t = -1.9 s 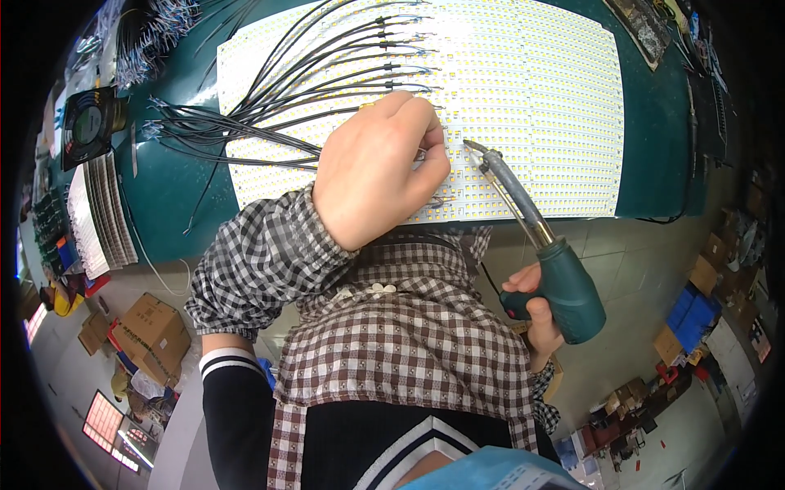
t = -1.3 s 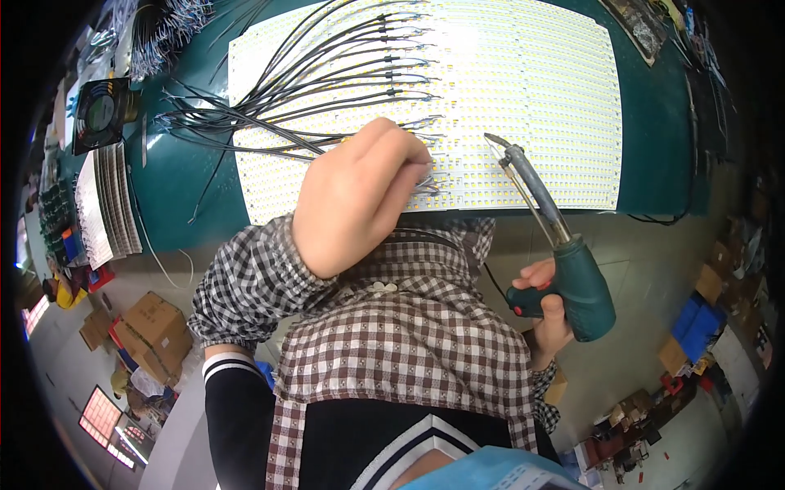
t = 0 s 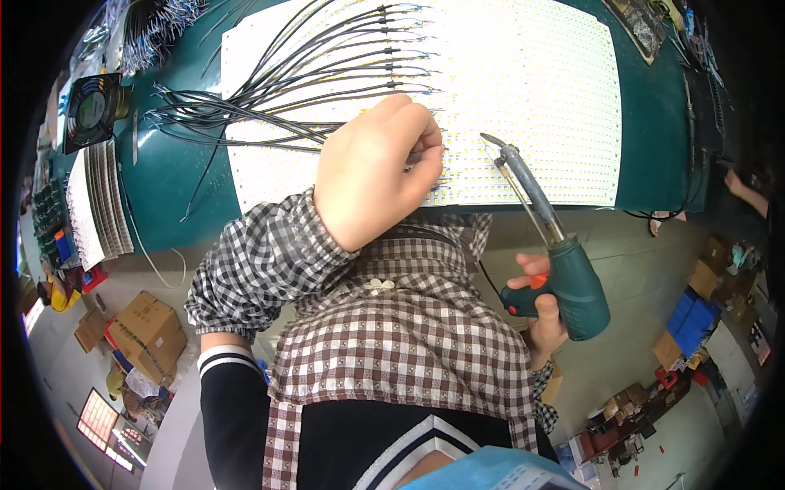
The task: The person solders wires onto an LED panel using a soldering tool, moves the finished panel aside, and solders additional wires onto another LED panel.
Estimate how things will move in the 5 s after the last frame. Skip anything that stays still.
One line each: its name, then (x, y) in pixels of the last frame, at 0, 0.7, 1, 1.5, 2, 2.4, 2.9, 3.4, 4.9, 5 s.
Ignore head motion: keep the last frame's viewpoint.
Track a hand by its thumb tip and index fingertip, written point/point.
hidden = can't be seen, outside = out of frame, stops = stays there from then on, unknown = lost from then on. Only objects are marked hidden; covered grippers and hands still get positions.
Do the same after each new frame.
black cable: (292, 127) (295, 124) (296, 125) (297, 124) (325, 126) stops
black cable: hidden hidden hidden hidden hidden (305, 147) (302, 124) (301, 142) (314, 138) (314, 138)
left hand: (430, 151)/(424, 145) (431, 147)/(426, 142) (434, 146)/(429, 141) (434, 145)/(429, 140) (428, 171)/(429, 153) (409, 192)/(426, 179) (421, 151)/(424, 143) (426, 159)/(427, 153) (443, 154)/(440, 148) (443, 153)/(440, 147)
right hand: (545, 300)/(541, 252) (531, 300)/(523, 274) (526, 300)/(522, 275) (533, 298)/(525, 274) (541, 298)/(529, 270) (549, 301)/(535, 266) (548, 299)/(541, 264) (550, 299)/(540, 262) (531, 301)/(523, 279) (530, 301)/(523, 278)

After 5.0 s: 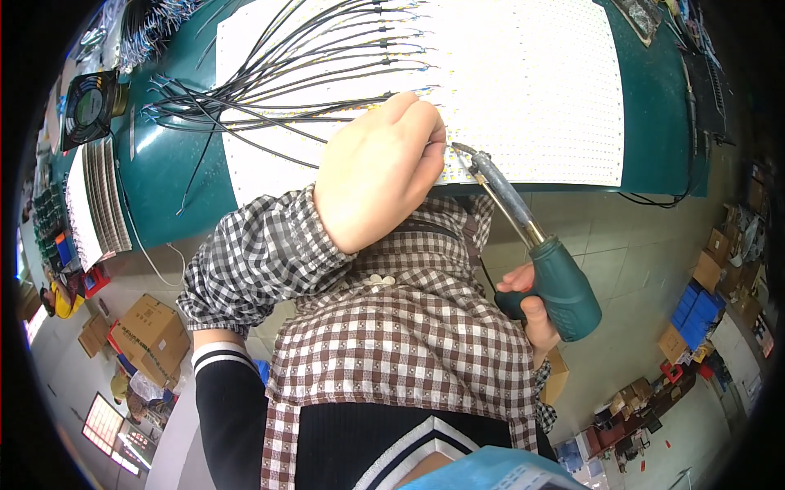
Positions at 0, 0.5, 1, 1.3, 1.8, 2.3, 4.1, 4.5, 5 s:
green soldering gun: (553, 262) (550, 261) (558, 262) (562, 264) (568, 262) (568, 261) (553, 271) (556, 270) (572, 272)
black cable: (298, 132) (299, 132) (299, 133) (295, 137) (326, 116) stops
black cable: (280, 156) (280, 156) (280, 156) (280, 156) (282, 142) (279, 152) (290, 147) (295, 145) (300, 142)
left hand: (431, 145)/(428, 138) (432, 146)/(430, 138) (432, 146)/(430, 137) (423, 158)/(423, 143) (394, 183)/(428, 166) (424, 162)/(418, 157) (433, 159)/(428, 154) (439, 157)/(434, 152) (447, 155)/(443, 150)
right hand: (528, 297)/(520, 275) (524, 296)/(518, 275) (532, 303)/(520, 275) (539, 303)/(524, 273) (546, 302)/(533, 263) (547, 300)/(535, 258) (529, 307)/(521, 282) (519, 307)/(552, 247) (546, 309)/(537, 279)

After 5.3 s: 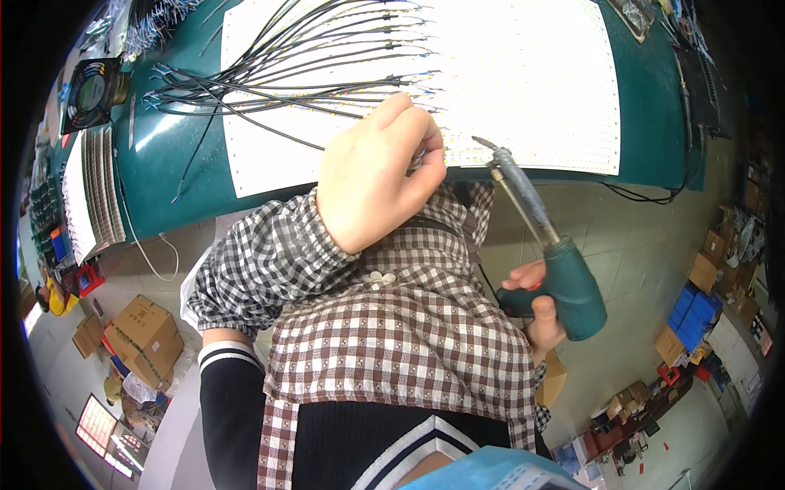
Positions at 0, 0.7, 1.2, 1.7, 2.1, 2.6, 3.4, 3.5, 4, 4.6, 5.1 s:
green soldering gun: (564, 263) (661, 141) (657, 167) (652, 129) (648, 124) (644, 131) (645, 119) (652, 116) (607, 76) (617, 119) (616, 119)
white LED panel: (430, 67) (430, 67) (433, 99) (359, 121) (365, 131) (314, 157) (38, 250) (50, 227) (90, 198) (58, 251) (58, 251)
black cable: (315, 110) (315, 110) (330, 178) (279, 203) hidden hidden hidden hidden hidden hidden hidden
black cable: (290, 137) (326, 178) (321, 190) (276, 212) hidden hidden hidden hidden hidden hidden hidden
left hand: (430, 150)/(424, 147) (266, 140)/(226, 72) (225, 174)/(226, 159) (198, 202)/(184, 179) (247, 236)/(256, 225) (231, 261)/(222, 226) unknown
right hand: (547, 301)/(533, 261) (681, 162)/(643, 114) (673, 184)/(633, 143) (675, 152)/(630, 113) (670, 144)/(620, 100) (678, 144)/(628, 94) (669, 127)/(630, 85) (664, 114)/(622, 75) (639, 90)/(593, 62) (645, 135)/(602, 96) (637, 138)/(592, 97)

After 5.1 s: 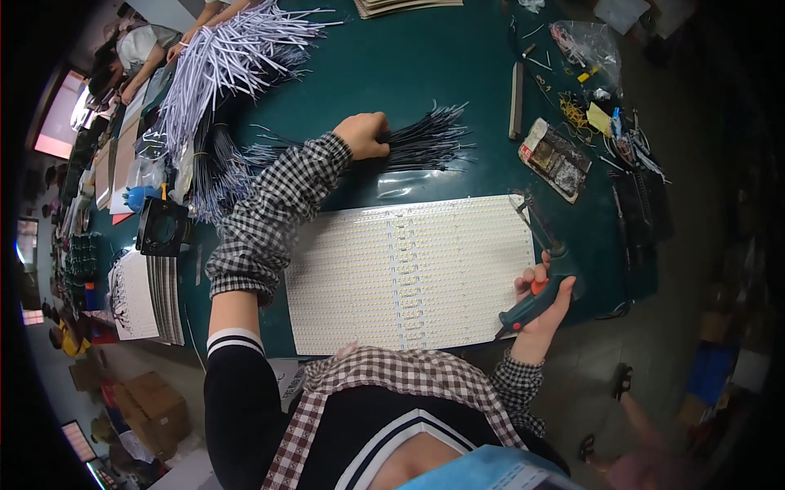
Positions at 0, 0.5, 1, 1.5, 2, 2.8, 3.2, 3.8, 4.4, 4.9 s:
green soldering gun: (559, 269) (552, 275) (558, 276) (565, 282) (567, 281) hidden (589, 258) (563, 284) (562, 297) (564, 299)
bunch of black cables: (383, 141) (357, 127) (347, 96) (355, 218) (365, 323) stops
black cable: hidden hidden hidden hidden (364, 287) (375, 260) (354, 239) (354, 233) (382, 240) (389, 235)
left hand: (386, 149)/(385, 128) (369, 127)/(369, 120) (358, 99)/(360, 92) (319, 230)/(341, 200) (354, 300)/(355, 291) (403, 255)/(397, 249) (388, 237)/(384, 231) (384, 228)/(380, 227) (400, 243)/(395, 240) (406, 239)/(402, 235)
right hand: (574, 283)/(543, 253) (569, 289)/(536, 260) (573, 295)/(542, 264) (582, 298)/(553, 266) (582, 295)/(552, 265) unknown

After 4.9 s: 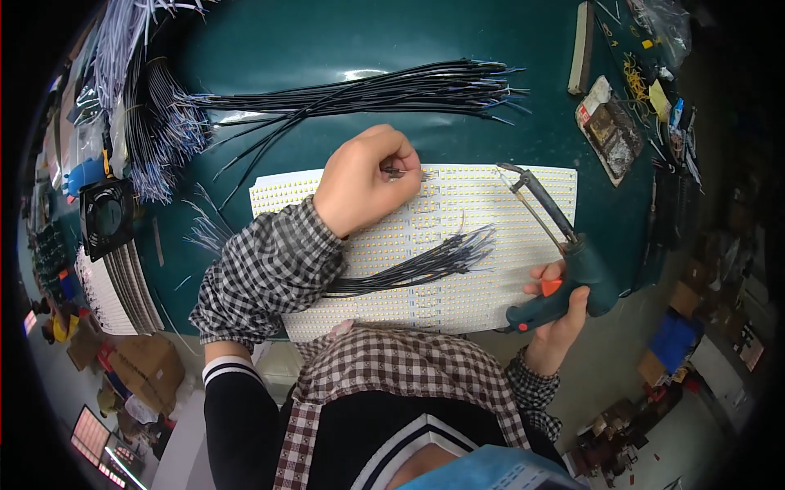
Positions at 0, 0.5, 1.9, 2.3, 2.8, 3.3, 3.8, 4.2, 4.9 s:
green soldering gun: (581, 267) (574, 264) (549, 268) (540, 271) (536, 273) (543, 272) (551, 269) (552, 268) (544, 273)
black cable: (389, 170) (387, 170) (391, 177) (391, 176) (392, 176) (392, 176) (394, 183) (417, 182) (402, 181)
right hand: (589, 288)/(564, 245) (572, 284)/(554, 254) (537, 296)/(523, 272) (515, 302)/(513, 282) (508, 301)/(516, 279) (520, 302)/(513, 286) (534, 297)/(521, 267) (534, 296)/(525, 264) (519, 305)/(512, 287)

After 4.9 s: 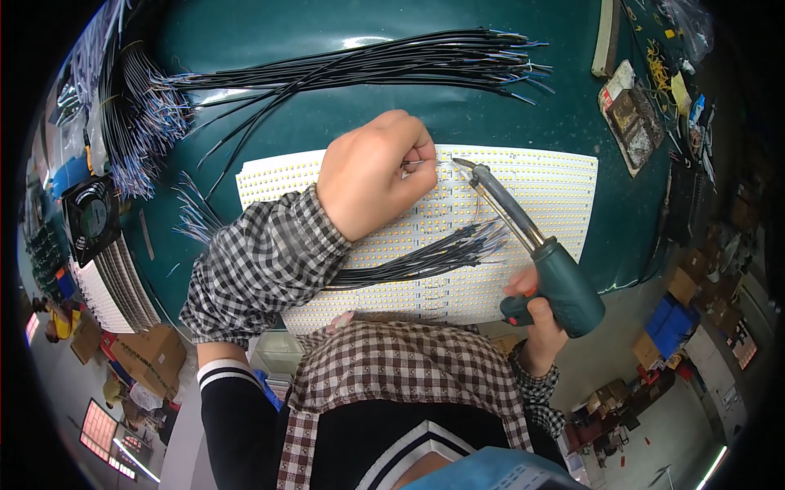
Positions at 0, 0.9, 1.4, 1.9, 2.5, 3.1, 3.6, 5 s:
green soldering gun: (558, 269) (547, 268) (561, 271) (584, 281) (587, 279) (584, 277) (573, 281) (550, 285)
black cable: (407, 167) (405, 168) (404, 169) (283, 218) stops
black cable: hidden hidden hidden (450, 245) (260, 249) (280, 233) (293, 224) (293, 222)
left hand: (427, 167)/(418, 159) (427, 168)/(419, 160) (426, 165)/(419, 159) (429, 289)/(447, 263) (376, 217)/(384, 198) (399, 190)/(398, 179) (413, 186)/(410, 178) (415, 186)/(409, 179)
right hand: (531, 304)/(522, 280) (506, 300)/(525, 261) (538, 302)/(528, 270) (567, 310)/(559, 266) (569, 310)/(560, 266) (569, 309)/(565, 255) (554, 313)/(548, 268) (518, 313)/(515, 292)

